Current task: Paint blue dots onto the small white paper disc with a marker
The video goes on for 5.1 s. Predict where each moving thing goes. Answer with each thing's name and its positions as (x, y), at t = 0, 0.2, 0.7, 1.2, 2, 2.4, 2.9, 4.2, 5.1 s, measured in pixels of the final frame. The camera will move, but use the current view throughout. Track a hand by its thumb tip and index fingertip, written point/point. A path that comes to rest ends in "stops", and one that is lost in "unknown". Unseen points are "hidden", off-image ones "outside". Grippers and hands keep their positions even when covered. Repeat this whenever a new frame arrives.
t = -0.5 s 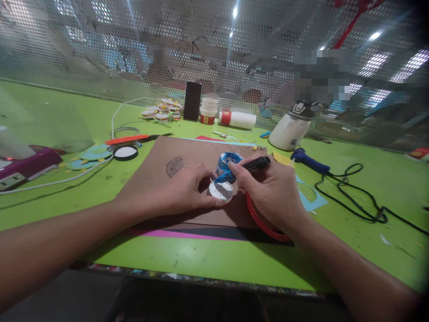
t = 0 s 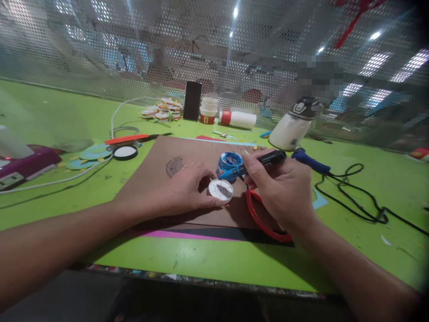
black marker with blue tip: (255, 164) (250, 167) (247, 168) (245, 169) (245, 170) (262, 163) (249, 168) (248, 169) (244, 171)
left hand: (229, 201)/(212, 195) (228, 205)/(212, 193) (229, 200)/(217, 189) (227, 202)/(217, 189) (229, 201)/(216, 193) (228, 201)/(216, 193) (226, 206)/(214, 189) (226, 203)/(218, 191) (225, 203)/(219, 190)
right hand: (244, 155)/(247, 171) (240, 158)/(243, 175) (237, 161)/(239, 177) (235, 163)/(236, 177) (234, 165)/(240, 179) (248, 154)/(250, 168) (239, 160)/(240, 174) (237, 163)/(237, 177) (235, 165)/(236, 176)

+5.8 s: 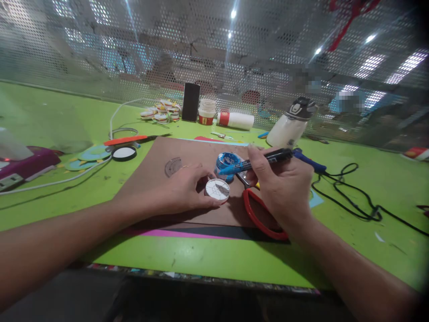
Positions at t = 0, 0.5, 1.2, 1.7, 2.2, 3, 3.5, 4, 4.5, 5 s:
black marker with blue tip: (256, 162) (243, 169) (241, 170) (241, 171) (261, 160) (266, 147) (243, 156) (250, 149) (268, 149) (242, 167)
left hand: (224, 202)/(216, 192) (225, 203)/(214, 189) (224, 202)/(212, 190) (222, 202)/(211, 190) (225, 202)/(213, 192) (222, 201)/(222, 182) (222, 202)/(211, 189) (221, 203)/(210, 187) (221, 203)/(211, 191) (220, 199)/(208, 192)
right hand: (249, 148)/(249, 166) (232, 160)/(234, 176) (231, 163)/(233, 176) (231, 164)/(237, 183) (251, 145)/(251, 172) (269, 138)/(262, 152) (233, 155)/(240, 168) (244, 144)/(247, 162) (267, 136)/(264, 156) (234, 160)/(238, 176)

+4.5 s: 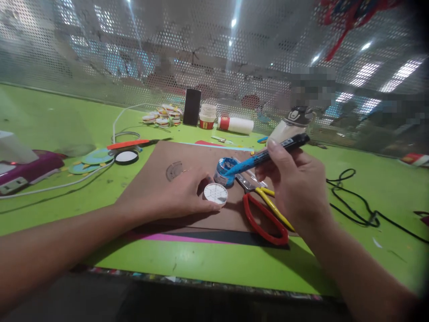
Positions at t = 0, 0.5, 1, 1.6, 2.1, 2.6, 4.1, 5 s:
black marker with blue tip: (267, 156) (242, 172) (238, 174) (236, 174) (235, 176) (244, 170) (238, 174) (237, 175)
right hand: (265, 144)/(263, 163) (234, 166)/(238, 181) (231, 169)/(232, 175) (229, 170)/(231, 176) (229, 171)/(232, 185) (235, 163)/(238, 181) (231, 168)/(233, 182) (230, 167)/(235, 186)

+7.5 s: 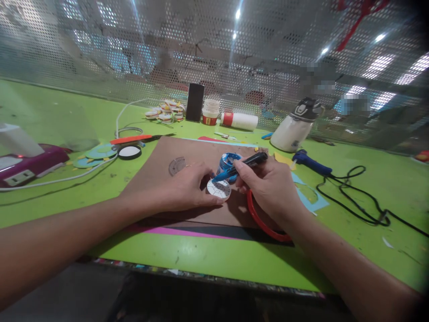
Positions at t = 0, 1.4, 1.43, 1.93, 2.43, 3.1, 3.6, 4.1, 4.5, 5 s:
black marker with blue tip: (240, 168) (241, 167) (241, 167) (239, 170) (263, 159) (272, 146) (258, 142) (250, 148) (245, 152) (280, 138)
left hand: (223, 200)/(214, 191) (223, 200)/(212, 189) (224, 200)/(212, 189) (223, 200)/(215, 188) (225, 201)/(214, 191) (226, 199)/(224, 183) (224, 201)/(216, 188) stops
right hand: (234, 163)/(238, 187) (234, 163)/(237, 182) (234, 163)/(237, 182) (229, 169)/(233, 175) (258, 145)/(257, 168) (275, 132)/(270, 142) (251, 140)/(255, 155) unknown

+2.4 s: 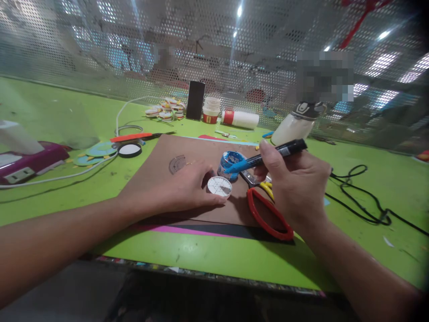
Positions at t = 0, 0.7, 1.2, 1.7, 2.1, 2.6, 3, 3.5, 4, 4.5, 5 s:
black marker with blue tip: (265, 157) (274, 144) (260, 140) (252, 146) (247, 151) (283, 136) (264, 152) (245, 164) (243, 166) (243, 166) (256, 159)
left hand: (226, 199)/(215, 189) (227, 198)/(225, 181) (224, 200)/(217, 186) (226, 199)/(217, 185) (225, 200)/(216, 186) (224, 200)/(217, 185) (225, 200)/(214, 186) (225, 201)/(215, 189) stops
right hand: (261, 143)/(259, 166) (278, 130)/(272, 140) (253, 138)/(256, 154) unknown

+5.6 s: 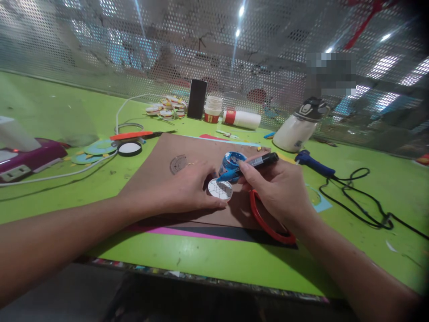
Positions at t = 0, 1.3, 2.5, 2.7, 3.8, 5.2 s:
right hand: (240, 163)/(241, 180) (236, 171)/(237, 178) (240, 167)/(239, 176) stops

